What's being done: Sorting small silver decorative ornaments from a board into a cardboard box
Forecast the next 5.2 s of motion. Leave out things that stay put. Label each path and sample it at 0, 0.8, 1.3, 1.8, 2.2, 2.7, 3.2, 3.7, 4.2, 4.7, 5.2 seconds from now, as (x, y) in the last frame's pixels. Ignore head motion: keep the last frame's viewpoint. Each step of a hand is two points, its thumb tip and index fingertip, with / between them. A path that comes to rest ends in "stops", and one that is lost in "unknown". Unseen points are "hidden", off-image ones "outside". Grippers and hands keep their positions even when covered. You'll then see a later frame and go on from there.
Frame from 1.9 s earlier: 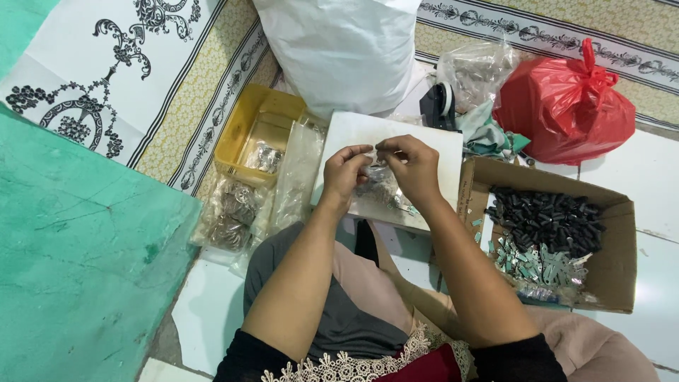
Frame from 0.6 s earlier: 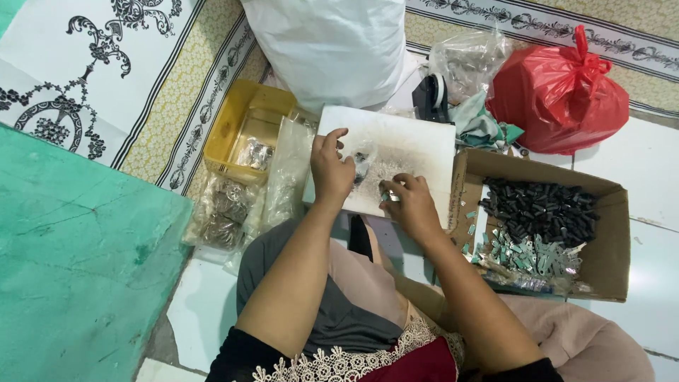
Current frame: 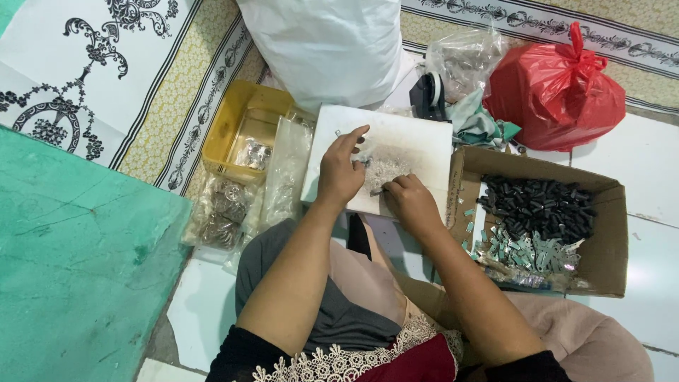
small clear plastic bag of ornaments: (362, 161) (360, 163) (360, 164) (365, 175) (364, 173) (358, 165) (340, 153) (315, 143) (334, 157) (380, 171) (379, 174)
first bunch of silver ornaments: (382, 189) (380, 136) hidden hidden hidden hidden hidden hidden hidden hidden hidden
left hand: (354, 164)/(367, 127) (352, 154)/(342, 148) (352, 156)/(345, 151) (357, 153)/(356, 146) (359, 150)/(357, 142) (350, 141)/(349, 135) (332, 136)/(332, 129) (299, 138)/(295, 131) (324, 137)/(323, 129) (369, 162)/(373, 148) (373, 156)/(370, 151)
right hand: (390, 193)/(387, 189) (382, 144)/(384, 139) (395, 160)/(388, 151) (391, 202)/(385, 196) (391, 198)/(388, 195) (401, 155)/(397, 142) (349, 129)/(344, 118) (338, 152)/(330, 139) (358, 179)/(351, 176) (407, 153)/(415, 132) (391, 173)/(401, 158)

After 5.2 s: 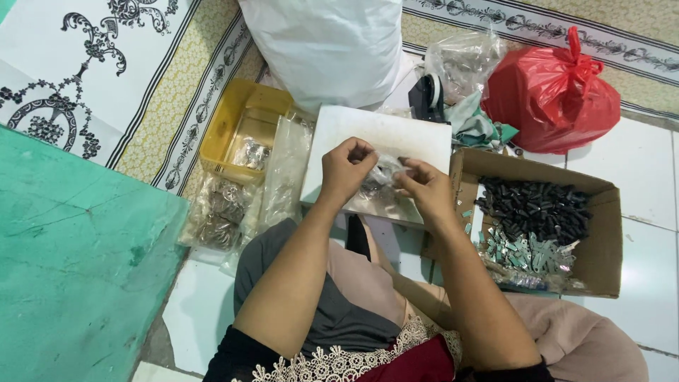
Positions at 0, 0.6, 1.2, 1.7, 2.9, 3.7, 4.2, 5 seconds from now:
small clear plastic bag of ornaments: (382, 176) (397, 176) (401, 185) (386, 195) (393, 189) (386, 177) (384, 178) (381, 187)
left hand: (376, 158)/(373, 153) (383, 154)/(382, 158) (402, 188)/(400, 180) (391, 178)/(402, 175) (402, 161)/(401, 169) (371, 143)/(384, 141) (381, 155)/(369, 133) (382, 170)/(383, 160)
right hand: (395, 176)/(404, 160) (421, 164)/(422, 154) (434, 159)/(444, 128) (400, 174)/(403, 125) (416, 154)/(426, 129) (420, 129)/(416, 121) (393, 156)/(407, 126) (388, 189)/(387, 178)

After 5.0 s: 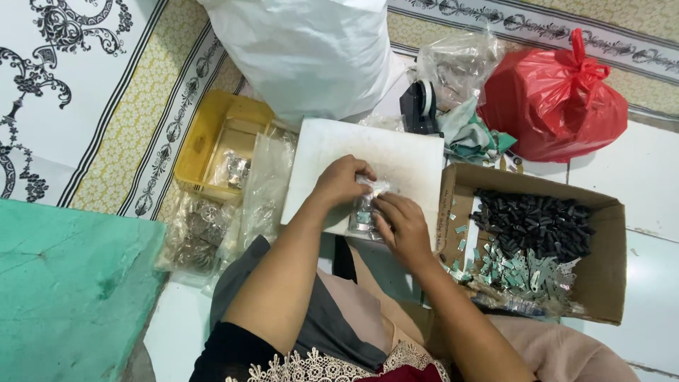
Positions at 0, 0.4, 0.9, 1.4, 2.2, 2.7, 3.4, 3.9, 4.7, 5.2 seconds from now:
small clear plastic bag of ornaments: (368, 210) (374, 209) (366, 232) (366, 235) (365, 235) (366, 234) (365, 236) (369, 235) (383, 187) (372, 209)
left hand: (370, 190)/(372, 179) (371, 196)/(371, 171) (364, 215)/(366, 198) (364, 214)/(366, 198) (364, 218)/(365, 200) (366, 217)/(367, 199) (367, 216)/(368, 200) (377, 212)/(371, 200) (366, 168)/(373, 149) (352, 171)/(339, 161)
right hand: (374, 214)/(374, 201) (396, 164)/(398, 159) (399, 144)/(407, 138) (430, 129)/(441, 134) (444, 154)/(453, 152) (382, 200)/(396, 201) (375, 224)/(381, 221) (401, 207)/(423, 200) (407, 199)/(411, 183) (392, 215)/(395, 205)

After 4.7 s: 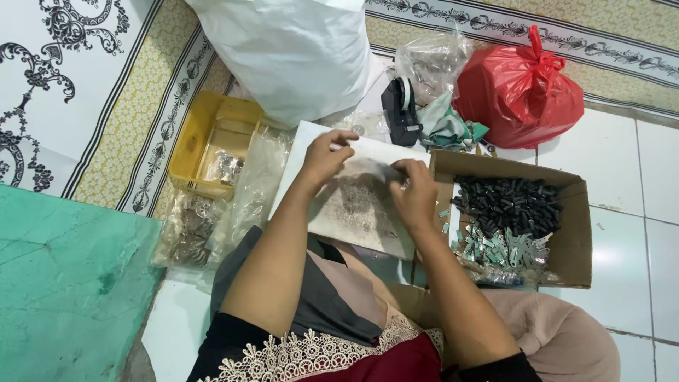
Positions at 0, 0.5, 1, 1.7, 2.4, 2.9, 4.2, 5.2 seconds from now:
small clear plastic bag of ornaments: (369, 172) (360, 193) (358, 177) (217, 148) hidden hidden hidden hidden
left hand: (353, 154)/(358, 137) (340, 158)/(327, 150) (347, 169)/(336, 168) (182, 144)/(166, 146) (279, 124)/(263, 108) (418, 221)/(425, 206) (443, 252)/(447, 249) (453, 234)/(461, 230)
right hand: (392, 182)/(395, 166) (379, 197)/(382, 188) (362, 184)/(373, 177) (232, 140)/(242, 132) (318, 155)/(321, 141) (518, 240)/(525, 229) (468, 245)/(467, 241) (468, 237)/(469, 222)

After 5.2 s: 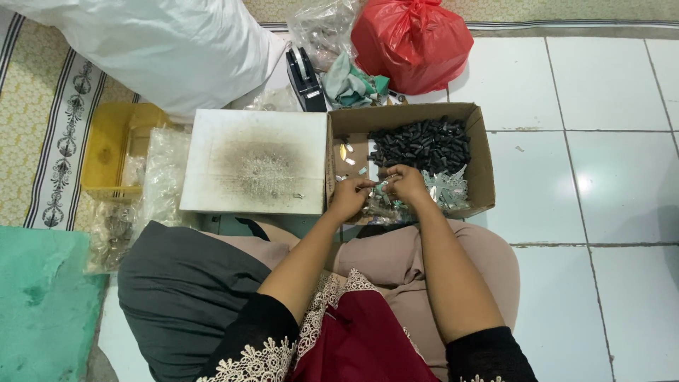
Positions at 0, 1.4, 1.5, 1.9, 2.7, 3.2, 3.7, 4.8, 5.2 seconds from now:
bunch of silver and teal ornaments: (381, 186) (380, 181) (381, 181) (381, 185) (384, 188) (364, 167) (267, 181) stops
left hand: (367, 189)/(375, 184) (378, 187)/(375, 179) (377, 187)/(374, 178) (380, 192)/(378, 185) (382, 192)/(378, 184) (358, 170)/(356, 159) (262, 182)/(259, 173) (360, 202)/(366, 194) (363, 213)/(370, 198)
right hand: (384, 189)/(386, 175) (382, 183)/(385, 174) (382, 184)/(385, 174) (383, 184)/(387, 175) (386, 188)/(390, 178) (366, 170)/(375, 163) (271, 180)/(273, 170) (395, 188)/(388, 181) (387, 208)/(380, 187)

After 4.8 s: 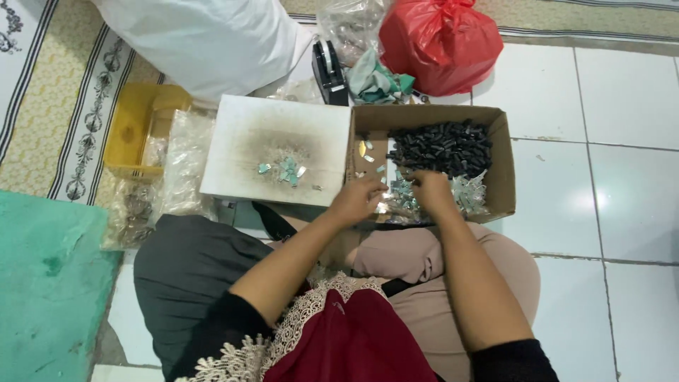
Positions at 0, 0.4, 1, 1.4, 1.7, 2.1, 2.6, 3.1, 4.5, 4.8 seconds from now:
bunch of silver and teal ornaments: hidden hidden hidden hidden hidden (392, 187) (393, 180) (395, 178) (280, 167) (280, 167)
left hand: (381, 197)/(387, 190) (381, 209)/(389, 195) (382, 207)/(383, 198) (379, 204)/(380, 201) (378, 204)/(382, 202) (380, 187)/(385, 184) (388, 182)/(389, 176) (390, 181)/(391, 175) (268, 161)/(265, 153) (298, 174)/(301, 163)
right hand: (414, 186)/(408, 179) (404, 206)/(399, 184) (401, 208)/(402, 191) (401, 206)/(398, 202) (401, 204)/(399, 200) (395, 191)/(397, 182) (397, 180)/(402, 171) (395, 182)/(401, 173) (308, 159)/(302, 145) (403, 169)/(398, 157)

